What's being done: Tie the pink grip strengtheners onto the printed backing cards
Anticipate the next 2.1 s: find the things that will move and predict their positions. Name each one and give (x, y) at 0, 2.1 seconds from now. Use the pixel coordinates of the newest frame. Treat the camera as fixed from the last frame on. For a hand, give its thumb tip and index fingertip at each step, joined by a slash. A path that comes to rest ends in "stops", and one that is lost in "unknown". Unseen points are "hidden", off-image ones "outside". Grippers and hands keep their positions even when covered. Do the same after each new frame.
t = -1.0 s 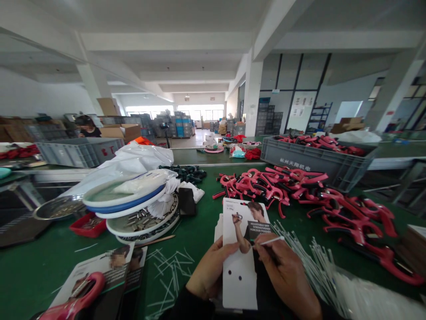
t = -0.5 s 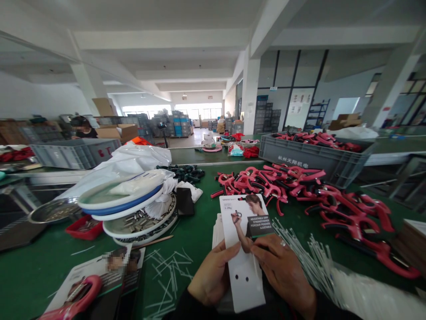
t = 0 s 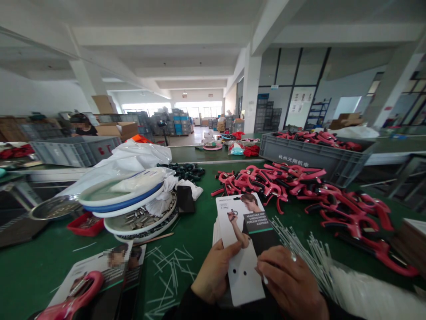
printed backing card: (252, 247) (255, 262)
left hand: (245, 242)/(245, 239) (240, 251)/(237, 264)
right hand: (266, 269)/(257, 269) (254, 247)/(246, 244)

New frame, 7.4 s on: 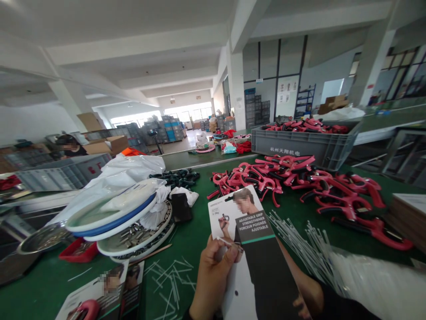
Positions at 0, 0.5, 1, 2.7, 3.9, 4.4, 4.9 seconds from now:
printed backing card: (254, 258) (258, 260) (254, 262) (237, 256) (234, 249) stops
white zip tie: (230, 244) (234, 241) (235, 245) (222, 237) (230, 223) stops
white zip tie: hidden hidden hidden hidden (266, 256) (255, 256) (259, 251)
left hand: (236, 246)/(236, 256) (244, 251)/(243, 249) (244, 246)/(245, 254) (226, 251)/(202, 222) (222, 256)/(218, 232) (223, 254)/(219, 234) (228, 271)/(221, 234)

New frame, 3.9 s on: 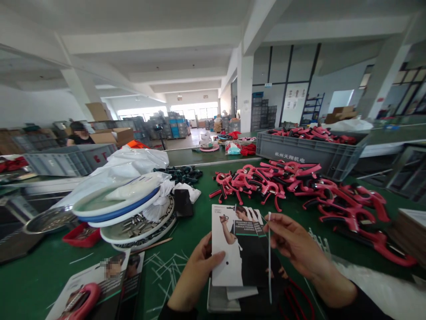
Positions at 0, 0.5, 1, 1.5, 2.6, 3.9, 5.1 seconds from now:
printed backing card: (237, 247) (238, 249) (240, 248) (242, 250) (244, 258) (251, 247) (256, 242)
white zip tie: (234, 222) (234, 223) (236, 224) (240, 224) (243, 228) (249, 223) hidden
white zip tie: (270, 257) (259, 255) (264, 251) (267, 250) (265, 267) (252, 270) (272, 268)
left hand: (226, 252)/(221, 230) (227, 251)/(222, 232) (231, 267)/(224, 231) (234, 274)/(231, 236) (242, 278)/(245, 274) (237, 259)/(241, 268) (265, 255)/(261, 268)
right hand: (269, 222)/(270, 221) (270, 224)/(271, 231) (282, 239)/(284, 241) (282, 241)/(283, 245) (275, 253)/(272, 271) (272, 281)/(261, 261) (278, 262)/(270, 251)

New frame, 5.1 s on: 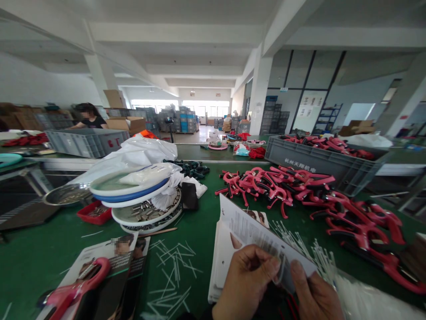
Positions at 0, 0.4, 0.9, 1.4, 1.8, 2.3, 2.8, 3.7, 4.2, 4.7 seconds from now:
printed backing card: (265, 244) (260, 242) (244, 247) (239, 257) (240, 254) (240, 260) (253, 250) stops
white zip tie: hidden hidden (253, 247) (234, 232) (226, 247) (216, 271) (224, 251) stops
white zip tie: (281, 271) (274, 277) (253, 280) (237, 271) (243, 274) (249, 277) (256, 268) (257, 275) stops
pink grip strengthener: hidden hidden hidden hidden hidden hidden hidden (273, 191) (276, 193) (271, 212)
left hand: (278, 256)/(272, 269) (277, 256)/(269, 270) (249, 255)/(243, 253) (230, 265)/(233, 268) (232, 251)/(231, 260) (229, 273)/(213, 247) (235, 262)/(235, 241) (239, 270)/(234, 244) (238, 270)/(237, 246) (239, 274)/(239, 250)
right hand: (288, 266)/(279, 255) (283, 271)/(273, 259) (272, 285)/(255, 262) (261, 286)/(241, 267) (265, 282)/(246, 260) (269, 295)/(250, 256) (265, 253)/(256, 244) (249, 184)/(250, 179) (271, 184)/(269, 184) unknown

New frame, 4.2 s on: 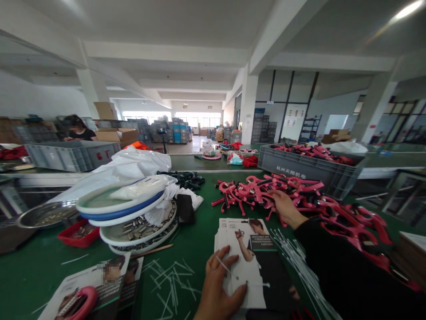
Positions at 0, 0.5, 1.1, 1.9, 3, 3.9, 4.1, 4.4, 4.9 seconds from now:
printed backing card: (252, 264) (252, 264) (252, 264) (252, 264) (252, 264) (252, 264) (268, 283) (266, 275) (259, 272)
white zip tie: (224, 266) (224, 266) (224, 266) (224, 266) (229, 263) (239, 265) (245, 262) (255, 257) (254, 242)
white zip tie: (258, 285) (258, 285) (258, 285) (258, 285) (258, 285) (258, 285) (291, 313) (284, 308) (269, 295)
pink grip strengthener: (272, 201) (269, 220) (263, 262) (271, 216) hidden hidden hidden hidden hidden
pink grip strengthener: hidden hidden hidden hidden (262, 273) (260, 281) (267, 283) (271, 278) (264, 273)
left hand: (240, 286)/(238, 259) (242, 290)/(240, 263) (245, 300)/(242, 271) (248, 300)/(245, 277) (245, 280)/(237, 255) (236, 268)/(233, 266) (247, 273)/(242, 281) (255, 258)/(250, 252) (260, 238)/(260, 239)

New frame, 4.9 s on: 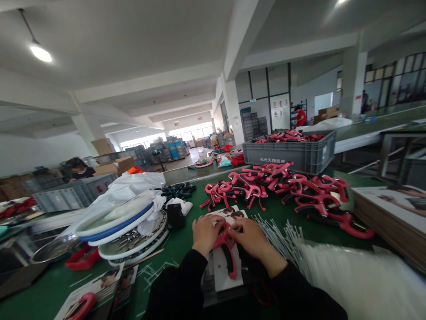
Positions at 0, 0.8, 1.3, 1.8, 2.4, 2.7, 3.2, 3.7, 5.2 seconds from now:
left hand: (224, 221)/(227, 222) (222, 227)/(227, 226) (221, 228)/(226, 227) (221, 229)/(225, 225) (218, 229)/(222, 227) (219, 226)/(225, 226) (223, 226)/(226, 225) (223, 228)/(226, 223) (223, 224)/(226, 226)
right hand: (231, 230)/(229, 237) (226, 228)/(226, 232) (226, 229)/(226, 233) (227, 230)/(227, 234) (226, 231)/(223, 227) (227, 232)/(225, 230) stops

